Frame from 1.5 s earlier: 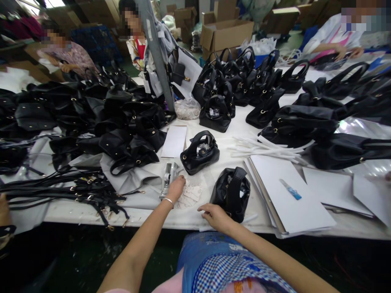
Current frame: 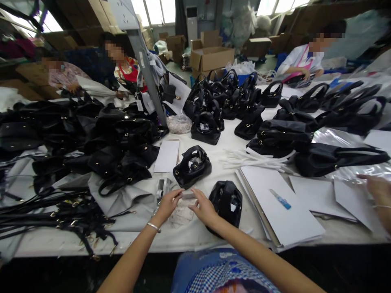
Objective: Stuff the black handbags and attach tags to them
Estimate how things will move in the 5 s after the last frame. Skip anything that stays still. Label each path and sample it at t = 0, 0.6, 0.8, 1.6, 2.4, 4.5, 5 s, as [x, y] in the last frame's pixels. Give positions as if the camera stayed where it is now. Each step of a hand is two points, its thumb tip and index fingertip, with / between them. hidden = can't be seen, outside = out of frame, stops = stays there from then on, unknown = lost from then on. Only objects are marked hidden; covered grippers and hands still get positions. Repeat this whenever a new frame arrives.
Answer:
small hang tag with string: [188, 195] [198, 191] [196, 195] [218, 241] [252, 247] hidden hidden
left hand: [181, 195]/[184, 190] [176, 196]/[177, 198] [172, 197]/[174, 198] [218, 234]/[220, 239] [243, 242]/[239, 242] unknown
right hand: [192, 205]/[190, 190] [202, 188]/[201, 188] [200, 195]/[198, 186] [222, 245]/[217, 236] [265, 246]/[258, 243] unknown

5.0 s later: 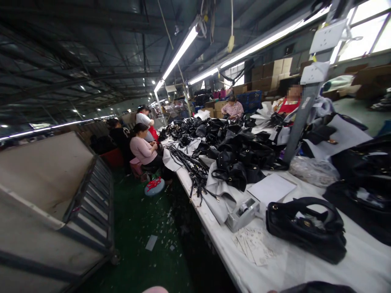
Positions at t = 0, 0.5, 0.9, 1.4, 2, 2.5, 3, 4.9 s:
small black handbag: [318, 288] [318, 288] [318, 288] [318, 288] [318, 288] [318, 288] [318, 288] outside

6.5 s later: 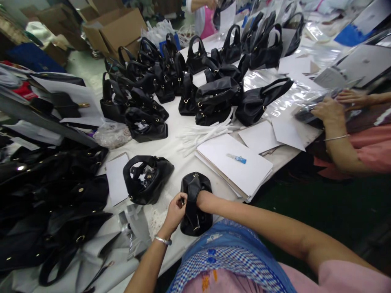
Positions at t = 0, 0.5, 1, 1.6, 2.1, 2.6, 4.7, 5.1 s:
left hand: [189, 201]/[189, 201] [188, 206]/[180, 192] [190, 203]/[183, 192] [188, 199]/[187, 194] [186, 199]/[185, 193] [189, 200]/[188, 198] [192, 202]/[186, 198] [195, 204]/[190, 200]
right hand: [193, 204]/[191, 208] [190, 201]/[186, 204] [213, 206]/[205, 199] [201, 208]/[195, 198] [196, 207]/[194, 200] [195, 205]/[194, 203] [202, 207]/[198, 201] [198, 205]/[199, 201]

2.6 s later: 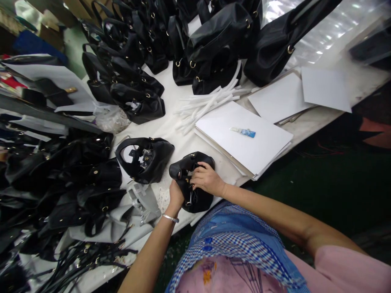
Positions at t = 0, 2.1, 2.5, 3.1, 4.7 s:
small black handbag: [192, 182] [195, 182] [197, 182] [200, 182] [204, 187]
left hand: [187, 179]/[186, 178] [189, 182]/[184, 178] [192, 184]/[188, 180] [197, 189]/[195, 182] [189, 181]/[186, 170]
right hand: [191, 186]/[190, 184] [200, 187]/[196, 181] [196, 184]/[198, 181] [199, 183]/[202, 183] [213, 175]/[217, 162]

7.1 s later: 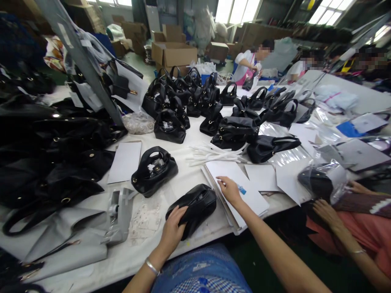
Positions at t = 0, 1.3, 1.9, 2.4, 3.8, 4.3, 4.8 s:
small black handbag: [192, 209] [208, 222] [222, 218] [222, 218] [201, 217] [201, 214] [202, 212]
white foam strip: hidden [233, 245] [242, 257] [248, 226] hidden [203, 197] [206, 198]
left hand: [185, 218]/[191, 209] [210, 201]/[209, 202] [209, 199]/[208, 196] [211, 201]/[210, 198] [199, 196]/[194, 183] [202, 194]/[198, 180] [200, 191]/[199, 180]
right hand: [219, 181]/[216, 178] [239, 265]/[235, 262] [245, 267]/[237, 268] [248, 225]/[244, 236] unknown

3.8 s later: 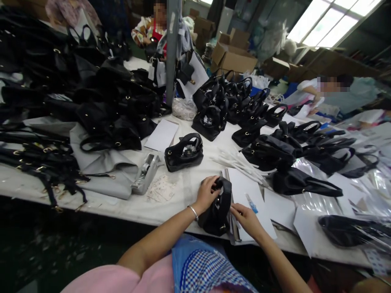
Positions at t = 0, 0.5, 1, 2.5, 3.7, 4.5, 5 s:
small black handbag: [216, 208] [215, 206] [216, 205] [217, 198] [218, 200] [233, 207] [223, 205]
white foam strip: hidden [223, 193] [224, 196] hidden [214, 196] [233, 199] hidden
left hand: [220, 191]/[220, 177] [221, 190]/[223, 177] [220, 187]/[223, 177] [209, 196]/[213, 196] [213, 203]/[212, 207] [233, 201]/[230, 190] [224, 190]/[224, 190]

